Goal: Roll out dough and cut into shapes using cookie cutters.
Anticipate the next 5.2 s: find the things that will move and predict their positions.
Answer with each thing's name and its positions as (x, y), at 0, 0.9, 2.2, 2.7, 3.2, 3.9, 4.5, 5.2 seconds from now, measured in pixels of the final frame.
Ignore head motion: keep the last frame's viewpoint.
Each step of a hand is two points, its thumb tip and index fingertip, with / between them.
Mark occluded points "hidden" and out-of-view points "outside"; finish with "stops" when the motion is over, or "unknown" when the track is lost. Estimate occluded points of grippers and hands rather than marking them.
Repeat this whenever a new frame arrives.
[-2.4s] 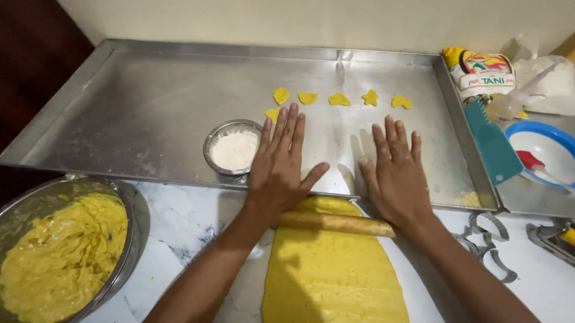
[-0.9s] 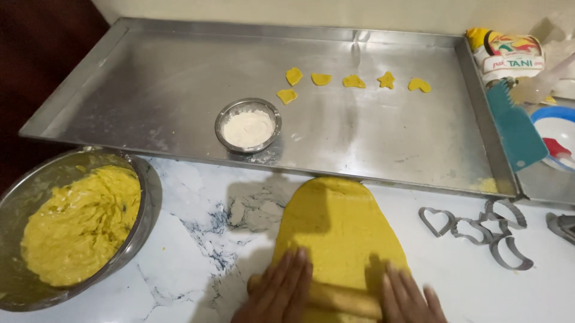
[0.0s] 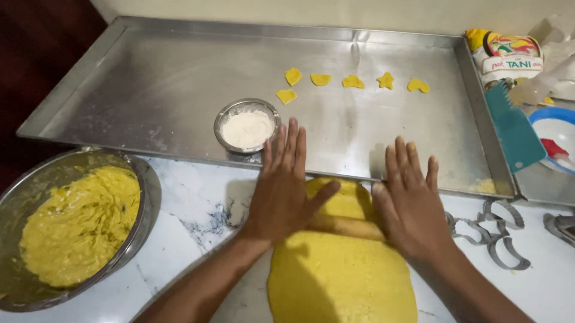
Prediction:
wooden rolling pin: (331, 224) (340, 322) (338, 232) (338, 319) outside (340, 280) (344, 285) (332, 232)
left hand: (339, 186)/(296, 129) (304, 317)/(301, 307) (340, 200)/(300, 139) outside/(299, 303) unknown
right hand: (377, 187)/(393, 146) (378, 316)/(384, 303) (368, 206)/(393, 158) outside/(375, 312) (404, 321)/(402, 285) (377, 242)/(389, 192) (371, 257)/(394, 204) (357, 191)/(373, 147)

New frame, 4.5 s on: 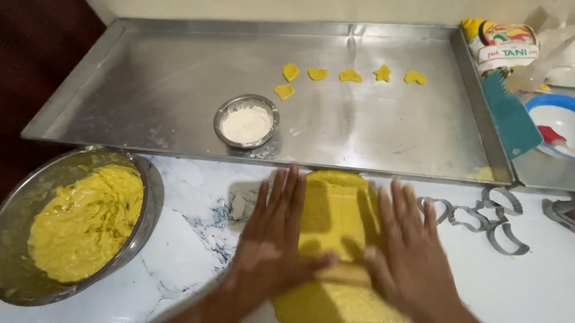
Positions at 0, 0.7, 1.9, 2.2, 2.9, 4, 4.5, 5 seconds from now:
wooden rolling pin: (340, 273) (327, 222) (324, 311) (325, 284) (332, 196) (336, 308) (346, 302) (360, 294)
left hand: (339, 258)/(297, 173) (341, 191)/(298, 128) (299, 299)/(295, 296) unknown
right hand: (367, 246)/(388, 193) (352, 180)/(367, 137) (379, 300)/(380, 288) (366, 295)/(376, 268) (363, 133)/(373, 99) (388, 302)/(389, 289) unknown

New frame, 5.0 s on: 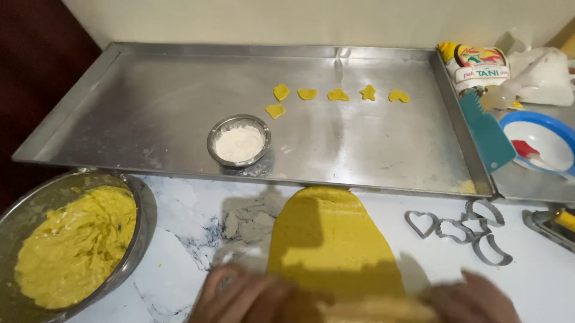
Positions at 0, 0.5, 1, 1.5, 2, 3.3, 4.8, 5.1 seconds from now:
wooden rolling pin: (355, 310) (340, 172) (348, 177) (350, 177) (348, 180) (348, 178) (341, 179) (341, 179)
small steel bowl of flour: (239, 142) (239, 142) (239, 142) (239, 142) (239, 142) (239, 142) (227, 140) (229, 140)
half-circle metal cookie cutter: (485, 213) (485, 213) (485, 213) (485, 213) (485, 213) (481, 209) (232, 139) (228, 134)
left hand: (283, 303)/(287, 275) (324, 171)/(314, 166) (323, 170)/(316, 169) (325, 177)/(317, 172) (327, 181)/(318, 172) (324, 179)/(316, 164) (251, 162)/(197, 122) (249, 162)/(198, 122)
right hand: (444, 300)/(441, 286) (393, 173)/(390, 161) (420, 172)/(414, 162) (517, 218)/(514, 210) (503, 233)/(501, 223) (508, 226)/(506, 212) (247, 142)/(246, 140) (245, 137)/(241, 134)

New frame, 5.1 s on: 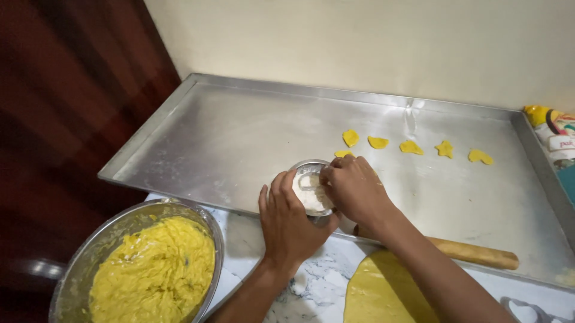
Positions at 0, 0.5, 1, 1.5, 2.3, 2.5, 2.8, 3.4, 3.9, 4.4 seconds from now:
half-circle metal cookie cutter: (311, 181) (310, 181) (313, 177) (329, 194) (425, 191) outside outside outside stops
crescent metal cookie cutter: outside outside outside outside outside outside outside outside (427, 239) (304, 189)
right hand: (331, 187)/(328, 183) (334, 190)/(328, 182) (355, 210)/(329, 174) (363, 230)/(331, 186) (450, 216)/(449, 205) outside outside outside (448, 264)/(437, 246) (314, 190)/(317, 183)

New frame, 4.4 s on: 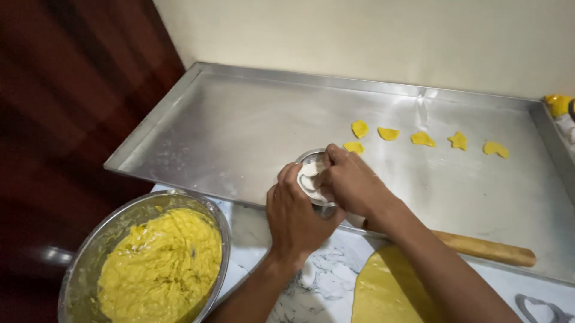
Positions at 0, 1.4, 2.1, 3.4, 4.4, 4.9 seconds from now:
crescent metal cookie cutter: (312, 182) (310, 184) (430, 275) outside outside outside
left hand: (341, 207)/(298, 164) (339, 209)/(296, 163) (341, 207)/(299, 167) outside/(423, 308) outside outside
right hand: (322, 184)/(325, 176) (325, 196)/(321, 192) (451, 301)/(441, 283) outside/(442, 310) outside outside

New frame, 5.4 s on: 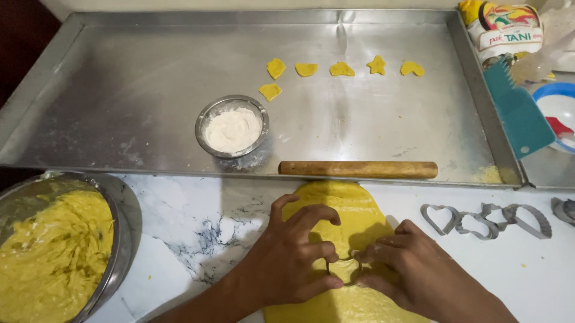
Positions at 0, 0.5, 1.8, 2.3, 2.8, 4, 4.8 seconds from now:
wooden rolling pin: (358, 169) (358, 169) (361, 267) (348, 271) (353, 280) (353, 269) (349, 283)
crescent metal cookie cutter: (344, 270) (346, 275) (352, 294) stops
left hand: (341, 292)/(327, 266) (336, 290)/(328, 254) (341, 288)/(324, 260) (335, 285)/(318, 250) (353, 284)/(319, 207) (348, 272)/(307, 190) (355, 305)/(320, 226)
right hand: (359, 288)/(363, 268) (365, 289)/(362, 254) (417, 238)/(420, 216) (382, 259)/(379, 206) (373, 267)/(376, 203) (379, 240)/(386, 184) (392, 261)/(393, 203)

